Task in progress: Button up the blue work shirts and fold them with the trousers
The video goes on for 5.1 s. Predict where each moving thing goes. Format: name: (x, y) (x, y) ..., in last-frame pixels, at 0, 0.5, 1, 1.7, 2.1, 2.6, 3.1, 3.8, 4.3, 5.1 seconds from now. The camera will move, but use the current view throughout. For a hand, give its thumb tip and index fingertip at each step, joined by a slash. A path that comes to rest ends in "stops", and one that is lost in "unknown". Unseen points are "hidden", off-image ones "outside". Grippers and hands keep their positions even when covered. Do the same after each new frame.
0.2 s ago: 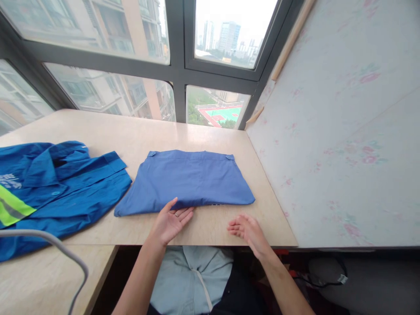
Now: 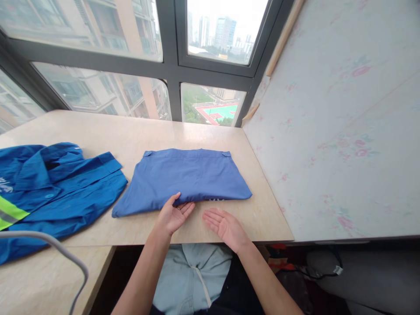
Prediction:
faded blue CEVA work shirt: (185, 177) (184, 177) (182, 186) (191, 186) (192, 186) (193, 183) (194, 182) (193, 187) stops
left hand: (181, 196)/(182, 196) (173, 195)/(174, 189) (166, 215)/(164, 205) (137, 211)/(136, 204) (146, 204)/(149, 197) (181, 197)/(185, 190) (122, 202)/(145, 185) (130, 170)/(139, 175) (160, 171)/(156, 168) (139, 191)/(126, 187)
right hand: (218, 208)/(210, 212) (248, 183)/(237, 178) (230, 173)/(222, 177) (227, 171)/(227, 169) (234, 165)/(239, 155) (187, 199)/(186, 187) (201, 197)/(195, 188) (205, 204)/(197, 193) (207, 210)/(200, 195) (195, 194)/(192, 183)

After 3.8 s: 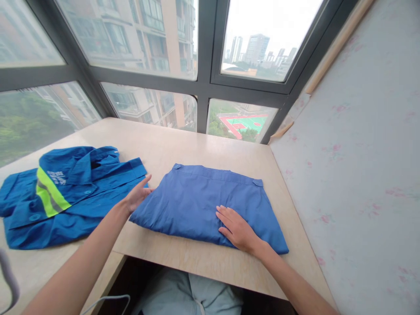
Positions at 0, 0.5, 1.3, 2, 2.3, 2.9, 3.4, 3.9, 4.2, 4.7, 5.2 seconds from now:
faded blue CEVA work shirt: (210, 206) (211, 207) (213, 207) (211, 211) (211, 210) (208, 210) (213, 213) (190, 195) (202, 197) (209, 201) (215, 198)
left hand: (153, 178)/(160, 184) (180, 182)/(176, 178) (158, 201)/(147, 194) (135, 242)/(126, 240) (150, 228)/(150, 223) (148, 208)/(150, 202) (187, 233)/(193, 203) (178, 227)/(185, 198) (216, 231)/(229, 211) (227, 233)/(234, 223) (246, 227)/(249, 216)
right hand: (220, 229)/(213, 213) (222, 237)/(215, 217) (211, 215)/(209, 201) (194, 202)/(197, 188) (194, 204)/(198, 190) (164, 172)/(167, 177) (170, 173)/(177, 169) (175, 155)/(178, 152) (206, 169)/(209, 166) (219, 178)/(221, 179) (228, 170)/(228, 172)

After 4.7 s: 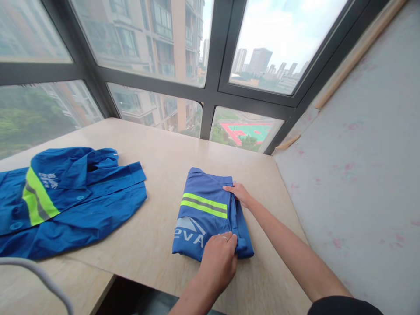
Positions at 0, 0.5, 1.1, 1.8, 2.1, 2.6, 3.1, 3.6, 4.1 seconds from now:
faded blue CEVA work shirt: (210, 213) (217, 211) (219, 210) (222, 212) (224, 213) (226, 219) (227, 220) (227, 219) (224, 215)
left hand: (231, 253)/(238, 241) (251, 248)/(255, 234) (259, 266)/(256, 242) (240, 281)/(248, 267) (202, 249)/(203, 227) (198, 248)/(207, 242) (197, 259)/(200, 268) (199, 252)/(198, 230) (194, 249)/(200, 222)
right hand: (222, 189)/(224, 189) (232, 181)/(231, 183) (238, 182)/(236, 182) (227, 202)/(227, 192) (220, 191)/(223, 184) (199, 173)/(205, 176) (201, 172)/(206, 176) (204, 172)/(206, 173) (229, 195)/(234, 186)

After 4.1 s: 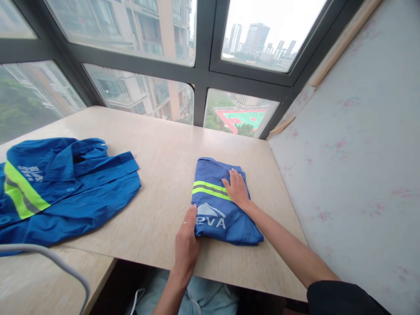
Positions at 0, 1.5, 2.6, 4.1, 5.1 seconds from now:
faded blue CEVA work shirt: (220, 199) (221, 203) (222, 205) (218, 209) (256, 226)
left hand: (191, 232)/(195, 207) (209, 235)/(207, 231) (221, 201)/(214, 185) (209, 182)/(206, 180) (249, 194)/(245, 179)

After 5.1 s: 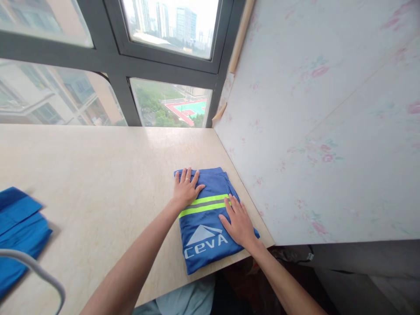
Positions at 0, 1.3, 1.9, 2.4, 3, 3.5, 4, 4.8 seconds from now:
faded blue CEVA work shirt: (209, 217) (223, 199) (223, 214) stops
bright blue work shirt: (18, 232) (18, 232) (18, 232) outside hidden outside (73, 256) (67, 311)
left hand: (204, 185)/(198, 172) (208, 182)/(202, 166) (151, 216)/(154, 203) outside unknown
right hand: (221, 216)/(224, 199) (239, 201)/(231, 195) (197, 239)/(194, 215) unknown

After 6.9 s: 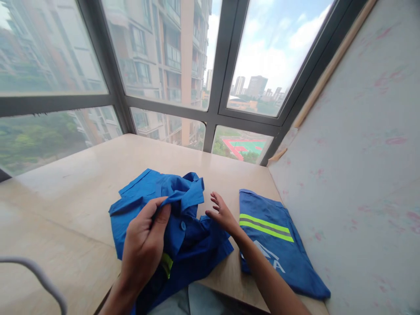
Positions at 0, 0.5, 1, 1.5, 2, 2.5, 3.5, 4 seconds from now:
bright blue work shirt: (169, 229) (157, 245) (161, 243) (136, 237) (148, 175) (198, 176) (192, 226) (194, 232)
left hand: (169, 204)/(172, 199) (87, 229)/(91, 229) (114, 262)/(97, 246) (36, 223)/(23, 220) unknown
right hand: (205, 211)/(211, 192) (175, 195)/(173, 179) (190, 189)/(188, 189) (218, 146)/(221, 142) (301, 92)/(299, 83) (338, 87)/(335, 87) (214, 183)/(213, 168) (229, 214)/(224, 207)

